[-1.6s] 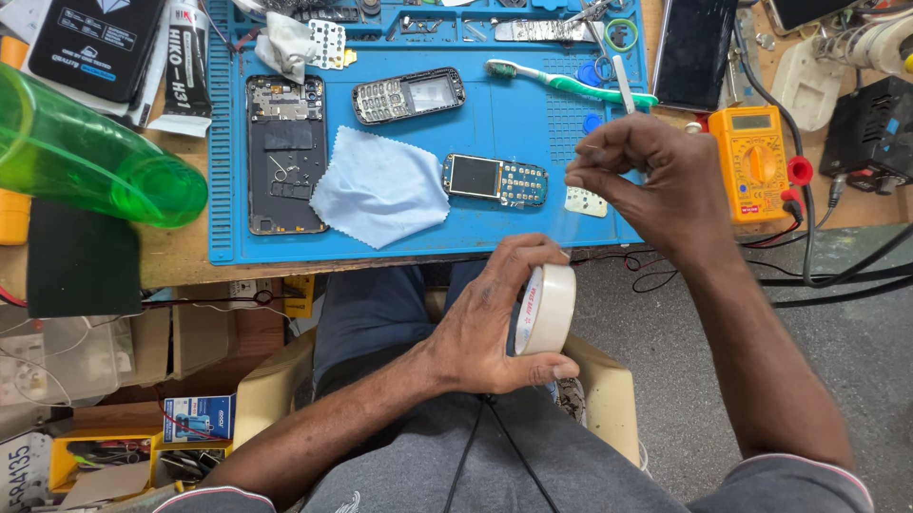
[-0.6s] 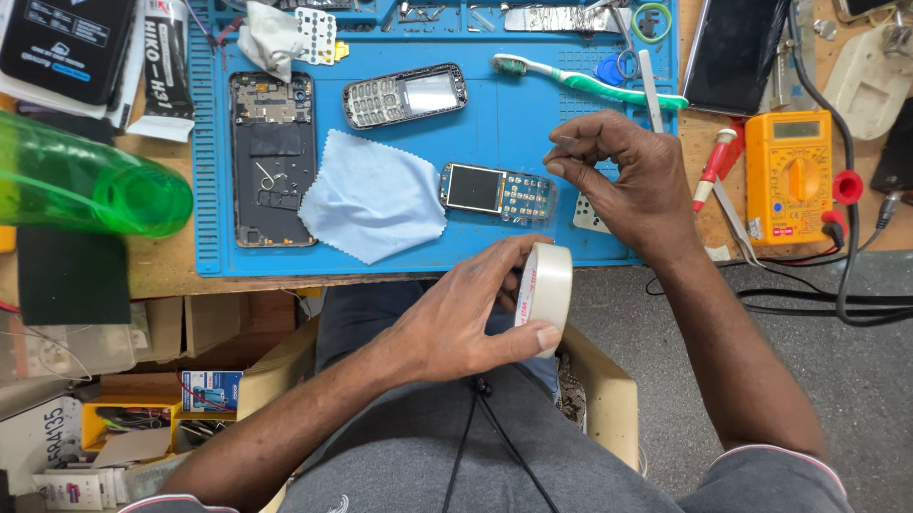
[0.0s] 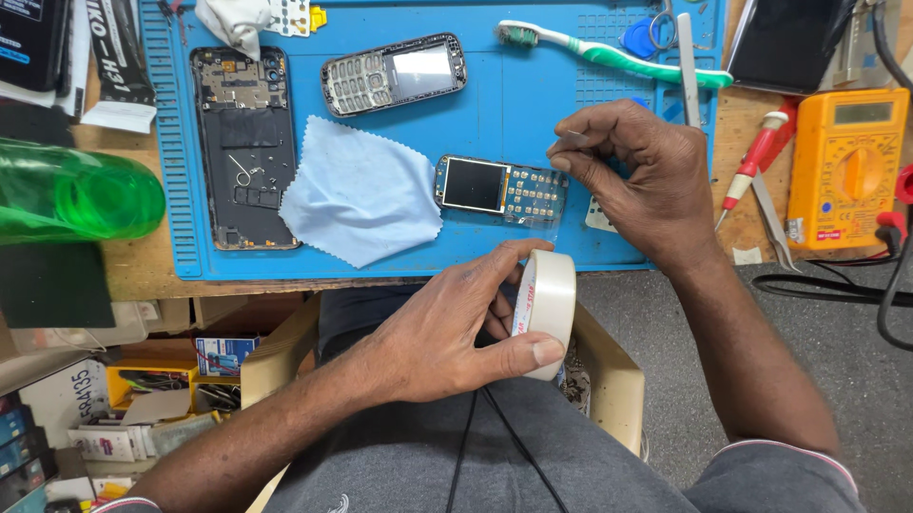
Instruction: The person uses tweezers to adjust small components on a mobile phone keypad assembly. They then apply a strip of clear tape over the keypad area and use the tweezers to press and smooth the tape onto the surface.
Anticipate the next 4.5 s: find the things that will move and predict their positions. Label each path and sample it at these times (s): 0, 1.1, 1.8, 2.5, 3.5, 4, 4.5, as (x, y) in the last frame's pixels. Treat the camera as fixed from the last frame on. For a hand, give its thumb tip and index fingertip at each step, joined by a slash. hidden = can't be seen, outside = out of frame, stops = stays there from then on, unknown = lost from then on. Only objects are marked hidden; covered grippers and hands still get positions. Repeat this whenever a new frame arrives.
roll of clear tape: (544, 313) (546, 290) (540, 281) (543, 268) (546, 272) (558, 301) (546, 337)
phone circuit board with screen: (499, 190) (499, 190) (499, 190) (499, 190) (499, 190) (499, 190) (514, 216)
left hand: (550, 355)/(540, 247) (551, 304)/(540, 239) (547, 279)/(536, 235) (550, 254)/(545, 237) (554, 258)/(549, 232) (571, 332)/(548, 238) (504, 267)/(537, 241)
right hand: (557, 158)/(568, 132) (551, 155)/(555, 127) (546, 157)/(553, 130) (546, 161)/(556, 131) (577, 149)/(586, 117) (574, 285)/(582, 239) (546, 299)/(560, 284)

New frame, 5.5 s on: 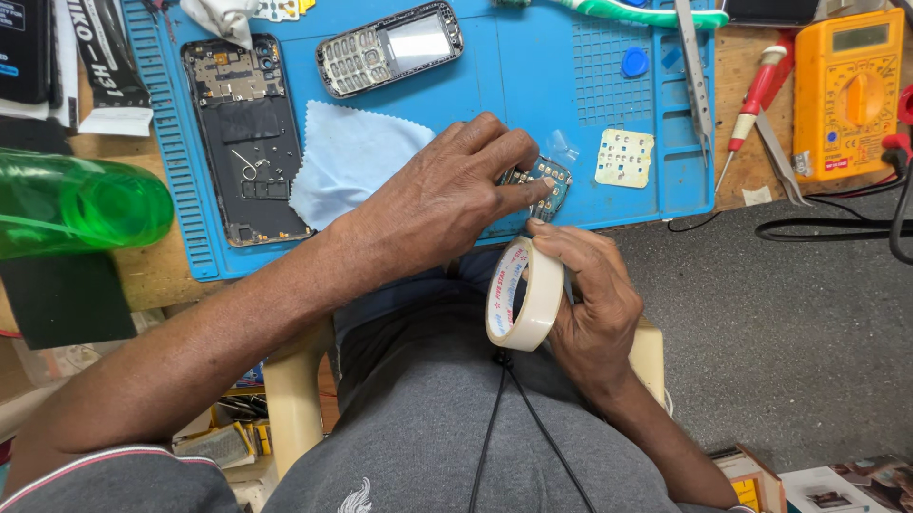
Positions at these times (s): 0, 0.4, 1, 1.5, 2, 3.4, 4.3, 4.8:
roll of clear tape: (524, 294) (526, 291) (558, 273) (561, 283) (571, 269) (571, 271) (581, 263) (632, 160)
phone circuit board with screen: (522, 180) (530, 180) (540, 164) (539, 173) (537, 168) (539, 165) (543, 179) (548, 174)
left hand: (502, 203)/(540, 187) (510, 201)/(533, 193) (509, 194)/(526, 181) (505, 200)/(532, 178) (505, 196)/(530, 171) (510, 196)/(537, 174) (535, 175)/(567, 153) (529, 168)/(583, 130)
right hand: (522, 271)/(541, 238) (524, 272)/(541, 236) (558, 243)/(553, 201) (547, 258)/(557, 214) (564, 235)/(568, 201) (582, 274)/(618, 227) (550, 308)/(560, 296) (630, 232)/(632, 204)

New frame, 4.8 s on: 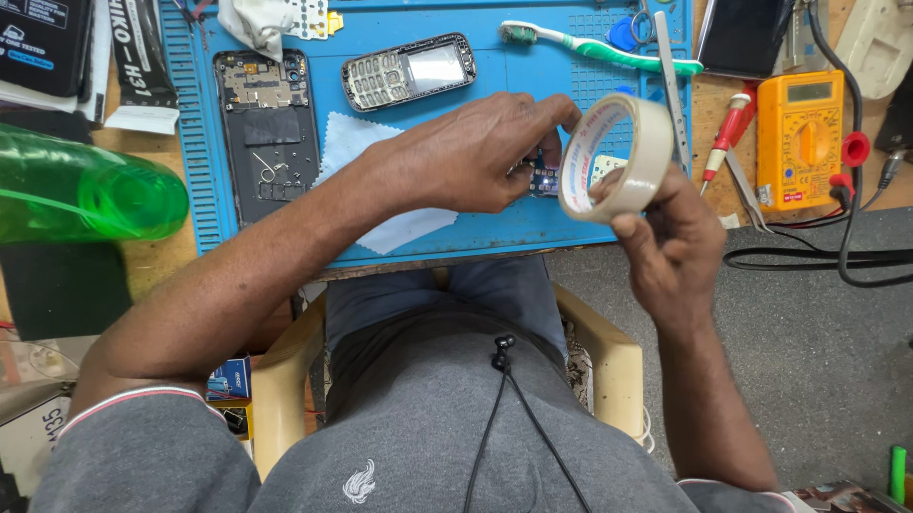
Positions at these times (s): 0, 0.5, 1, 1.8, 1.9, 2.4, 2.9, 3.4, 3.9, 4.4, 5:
roll of clear tape: (616, 157) (612, 117) (614, 156) (615, 101) (614, 95) (623, 68) (601, 57) (592, 45) (589, 39) (589, 30) (594, 20)
phone circuit board with screen: (539, 178) (542, 174) (530, 161) (533, 170) (535, 172) (537, 175) (542, 178) (540, 173) (552, 180) (532, 175) (532, 175)
long metal tweezers: (671, 94) (671, 94) (671, 94) (671, 94) (671, 94) (671, 94) (671, 94) hidden hidden hidden (677, 76)
left hand: (524, 167)/(573, 132) (543, 174)/(580, 79) (504, 212)/(534, 186) (509, 205)/(537, 190) (513, 207)/(538, 191) (511, 212)/(536, 197) (512, 217)/(532, 200) (510, 215)/(530, 197) (517, 205)/(533, 189) (585, 83)/outside (576, 83)/(607, 68)
right hand: (616, 220)/(617, 199) (630, 165)/(618, 148) (633, 208)/(621, 190) (638, 139)/(621, 125) (637, 131)/(619, 121) (653, 98)/(626, 90) (637, 51)/(601, 63) (625, 33)/(589, 51) (625, 26)/(594, 36) (617, 34)/(604, 38) (685, 141)/(708, 125)

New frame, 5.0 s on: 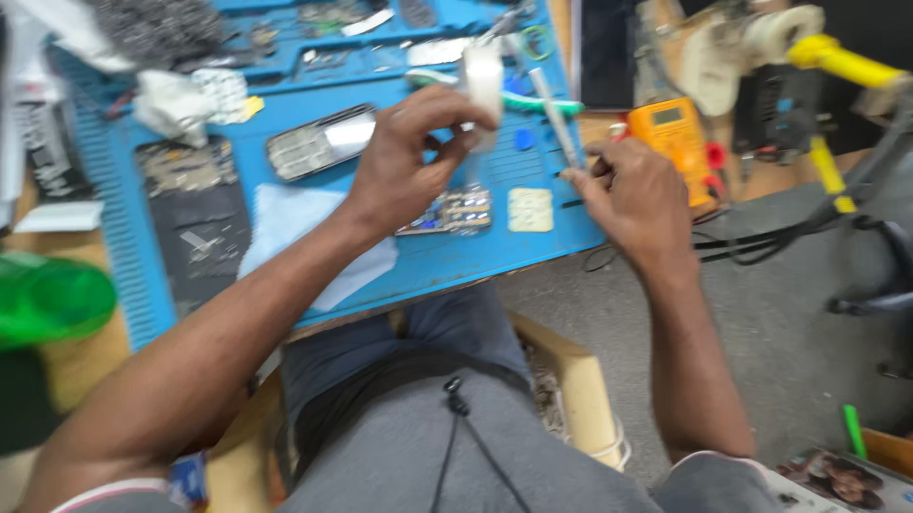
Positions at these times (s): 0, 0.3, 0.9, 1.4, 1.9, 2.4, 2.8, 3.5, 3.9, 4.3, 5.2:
long metal tweezers: (558, 125) (625, 155) (592, 174) (579, 170) (578, 169) (579, 173) (580, 174) (574, 174) (580, 184) (576, 203) (574, 193)
left hand: (477, 139)/(497, 126) (469, 167)/(510, 128) (478, 180)/(511, 112) (478, 177)/(508, 111) (470, 176)/(505, 110) stops
right hand: (580, 175)/(595, 160) (605, 170)/(620, 147) (536, 183)/(561, 171) (528, 181)/(551, 168) (529, 177)/(551, 168) (530, 180)/(553, 172) (530, 179)/(551, 171) (526, 179)/(547, 175) (530, 187)/(555, 182) (527, 200)/(553, 192) (524, 191)/(546, 184)

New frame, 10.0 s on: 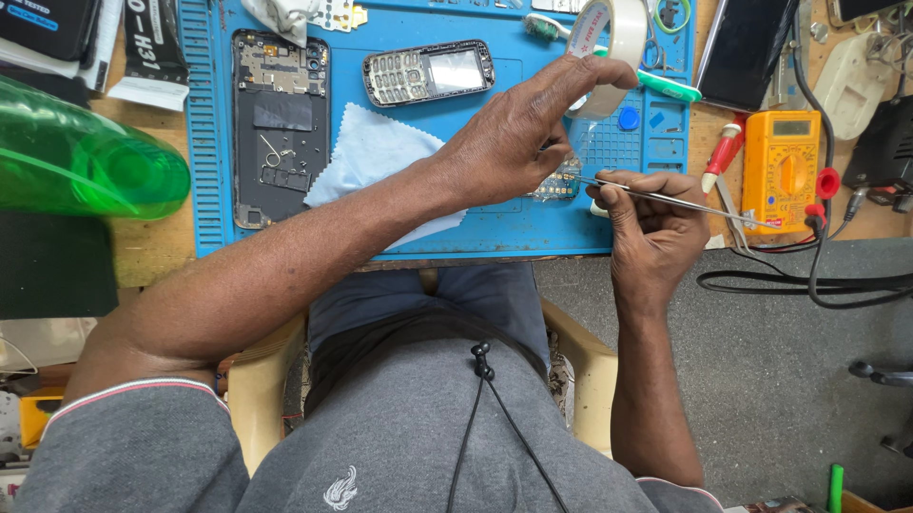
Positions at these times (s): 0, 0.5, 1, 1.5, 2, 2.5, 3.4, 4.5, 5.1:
long metal tweezers: (675, 201) (672, 202) (671, 211) (670, 210) (675, 209) (672, 210) (669, 212) (679, 221) (706, 202)
right hand: (608, 186)/(639, 182) (606, 185)/(636, 184) (605, 193)/(635, 190) (604, 191)/(631, 188) (611, 190)/(639, 189) (607, 190)/(635, 189) (603, 192)/(631, 189) (615, 195)/(645, 197) (646, 181)/(672, 181)

